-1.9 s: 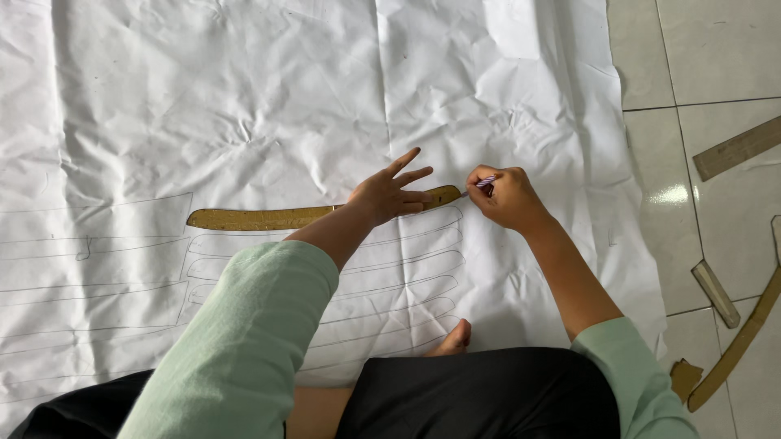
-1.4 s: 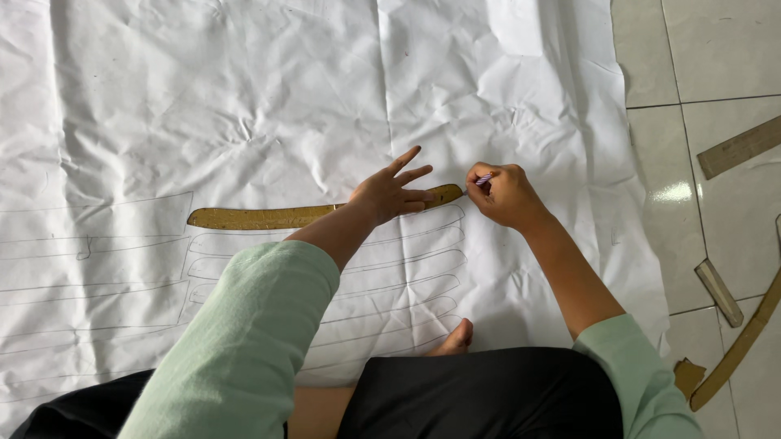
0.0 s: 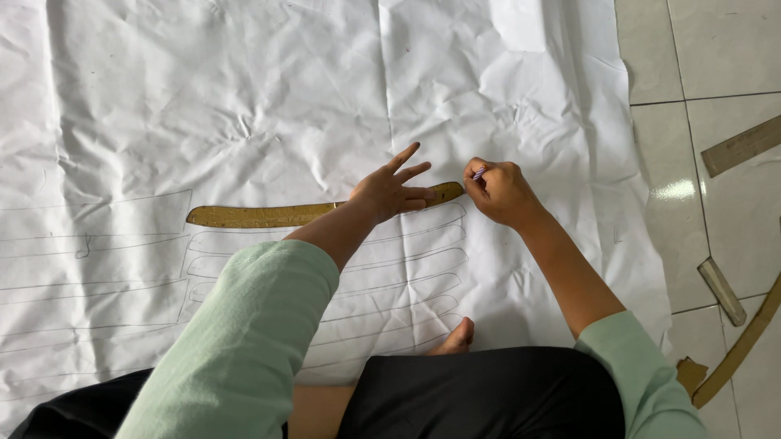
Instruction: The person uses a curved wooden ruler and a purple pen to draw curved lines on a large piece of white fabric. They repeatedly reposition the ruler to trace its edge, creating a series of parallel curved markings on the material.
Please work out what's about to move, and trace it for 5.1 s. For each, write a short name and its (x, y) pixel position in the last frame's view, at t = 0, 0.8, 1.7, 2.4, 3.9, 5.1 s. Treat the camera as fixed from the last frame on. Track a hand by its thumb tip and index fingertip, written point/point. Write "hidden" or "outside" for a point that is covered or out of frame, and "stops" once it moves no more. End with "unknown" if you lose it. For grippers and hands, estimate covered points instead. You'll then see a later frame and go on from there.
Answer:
purple pen: (477, 176) (468, 163) (483, 175) (459, 171) (453, 197) (469, 157)
left hand: (363, 204)/(414, 204) (359, 204)/(416, 201) (361, 202)/(416, 201) (364, 203)/(419, 202) (371, 220)/(387, 197) (423, 235)/(418, 200)
right hand: (469, 174)/(477, 188) (459, 165)/(463, 178) (472, 172)/(477, 186) (446, 172)/(450, 183) (459, 194)/(469, 207) (447, 143)/(447, 166)

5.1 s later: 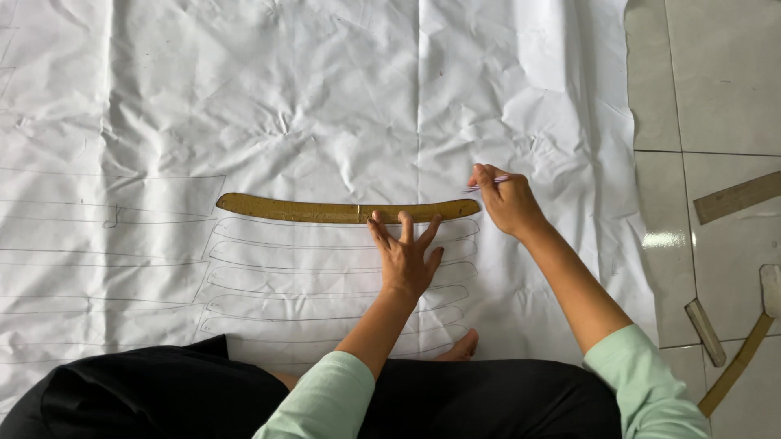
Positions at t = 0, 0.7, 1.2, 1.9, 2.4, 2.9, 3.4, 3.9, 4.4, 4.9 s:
purple pen: (494, 182) (474, 193) (435, 194) (373, 181) (299, 183) (393, 155) (472, 185) (459, 185) stops
left hand: (438, 249)/(438, 216) (440, 248)/(437, 216) (441, 248)/(432, 223) (442, 250)/(437, 226) (444, 250)/(425, 227) (443, 250)/(436, 220) (443, 248)/(439, 217) (414, 230)/(402, 213) (364, 219)/(359, 223) (384, 215)/(328, 205)
right hand: (477, 167)/(472, 188) (460, 196)/(463, 201) (431, 192)/(438, 203) (384, 191)/(389, 192) (316, 192)/(317, 194) (367, 147)/(388, 159) (462, 204)/(473, 206) stops

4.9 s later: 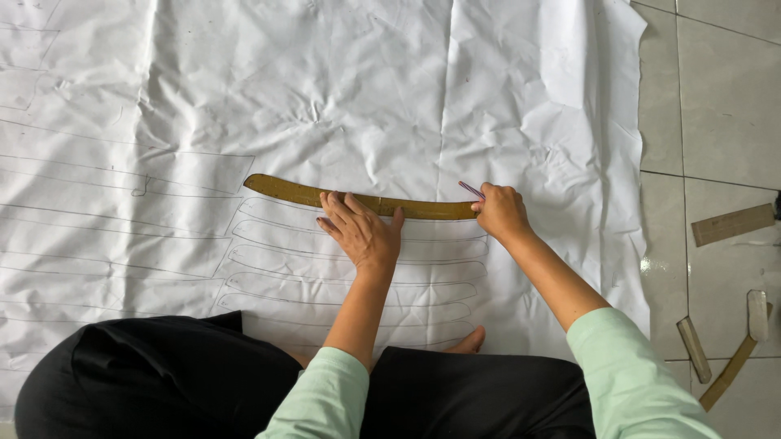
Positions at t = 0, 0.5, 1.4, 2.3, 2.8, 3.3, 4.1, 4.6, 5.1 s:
purple pen: (471, 190) (474, 190) (477, 190) (442, 179) (384, 180) (336, 171) (335, 175) (423, 190) (432, 201)
left hand: (402, 211)/(350, 197) (401, 214)/(346, 201) (402, 213)/(330, 195) (402, 214)/(331, 197) (401, 213)/(332, 196) (365, 207)/(332, 192) (371, 206)/(330, 192) (402, 216)/(333, 197) (402, 215)/(332, 197)
right hand: (474, 205)/(486, 208) (476, 204)/(486, 206) (476, 205)/(488, 209) (437, 185)/(450, 205) (384, 185)/(399, 195) (322, 175)/(332, 190) (318, 176)/(312, 182) (402, 192)/(394, 195) (423, 210)/(435, 214)

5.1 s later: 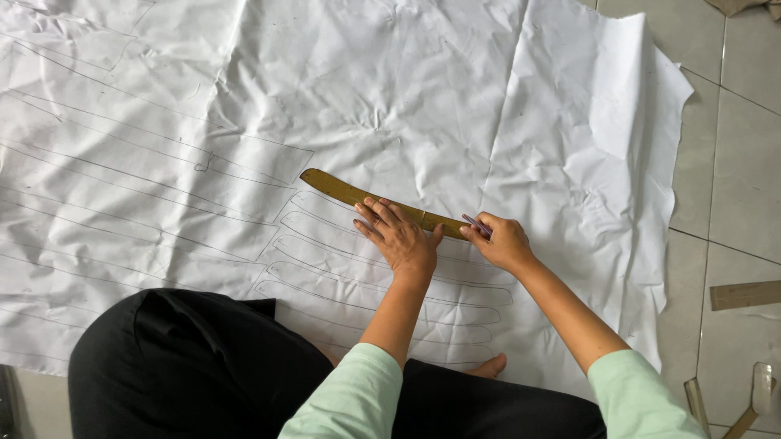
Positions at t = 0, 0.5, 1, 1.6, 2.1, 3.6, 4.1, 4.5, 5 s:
purple pen: (476, 224) (472, 218) (470, 217) (470, 219) (393, 160) (311, 153) (323, 152) (359, 171) (423, 200)
left hand: (443, 232)/(381, 204) (396, 213)/(379, 208) (393, 209)/(332, 189) (393, 209)/(333, 188) (394, 209)/(336, 189) (366, 212)/(351, 190) (376, 211)/(340, 186) (387, 214)/(339, 189) (394, 209)/(338, 191)
right hand: (466, 231)/(476, 237) (463, 229)/(476, 233) (461, 229)/(474, 233) (460, 233)/(474, 236) (373, 165)/(368, 170) (297, 153)/(302, 161) (308, 149)/(313, 159) (345, 169)/(348, 176) (408, 198)/(409, 204)

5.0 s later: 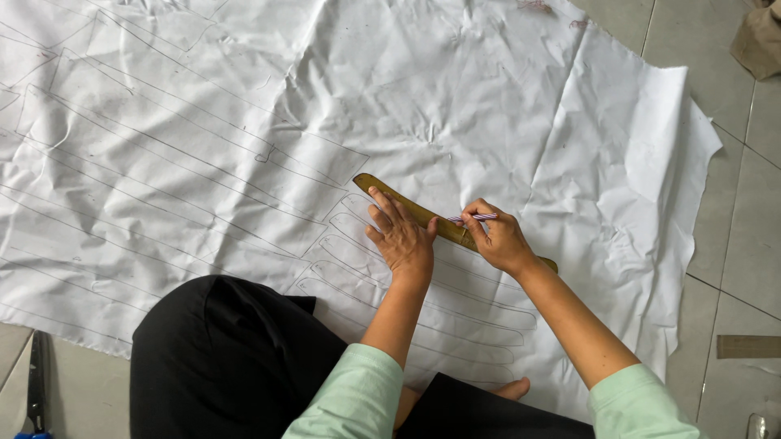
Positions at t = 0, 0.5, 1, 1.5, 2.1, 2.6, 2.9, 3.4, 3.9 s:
purple pen: (477, 218) (516, 238) (435, 189) (378, 184) (380, 186) (380, 186) (383, 183) (381, 178) (459, 170)
left hand: (437, 222)/(386, 197) (438, 223)/(387, 198) (434, 223)/(387, 197) (422, 226)/(405, 201) (416, 228)/(405, 203) (416, 226)/(404, 201) (412, 225)/(406, 204) (411, 225)/(405, 202) (437, 221)/(389, 199)
right hand: (462, 215)/(462, 220) (502, 237)/(505, 242) (427, 180)/(417, 193) (358, 180)/(355, 180) (361, 181)/(359, 184) (362, 182)/(360, 185) (369, 182)/(371, 192) (366, 178)/(370, 190) (448, 166)/(450, 187)

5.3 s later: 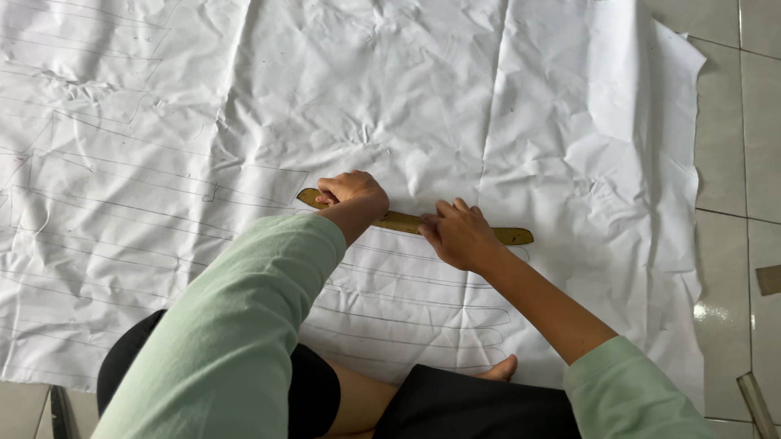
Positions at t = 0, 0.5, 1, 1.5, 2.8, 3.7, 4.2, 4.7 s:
purple pen: hidden (379, 231) (360, 227) hidden (421, 226) (451, 229) (467, 232) (519, 214)
left hand: (361, 209)/(355, 206) (360, 192)/(361, 198) (358, 187)/(361, 198) (356, 192)/(360, 199) (376, 216)/(358, 199) (366, 214)/(354, 200) (369, 217)/(354, 201) (360, 204)/(354, 204)
right hand: (423, 227)/(430, 230) (362, 225)/(360, 223) (346, 225)/(357, 234) (345, 225)/(355, 234) (419, 228)/(414, 227) (450, 232)/(444, 234) (463, 236)/(461, 237) (518, 217)/(519, 223)

